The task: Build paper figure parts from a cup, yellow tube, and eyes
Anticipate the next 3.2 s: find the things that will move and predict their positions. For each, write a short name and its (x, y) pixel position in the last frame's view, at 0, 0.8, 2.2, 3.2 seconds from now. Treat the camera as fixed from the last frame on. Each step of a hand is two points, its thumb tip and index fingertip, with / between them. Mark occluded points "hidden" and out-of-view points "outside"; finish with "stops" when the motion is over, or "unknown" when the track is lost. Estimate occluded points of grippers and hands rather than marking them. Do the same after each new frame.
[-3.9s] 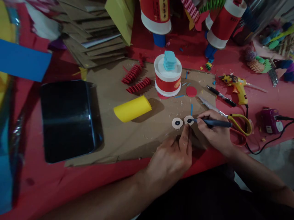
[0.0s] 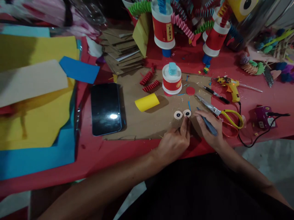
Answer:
blue-gray marker pen: (208, 124) (204, 129) (199, 133) (199, 134)
left hand: (182, 132)/(189, 123) (184, 135)/(184, 133) (184, 133)/(186, 120) (183, 136)/(191, 122)
right hand: (198, 118)/(192, 114) (196, 124)/(189, 118) (195, 128)/(186, 121) (195, 131)/(185, 120)

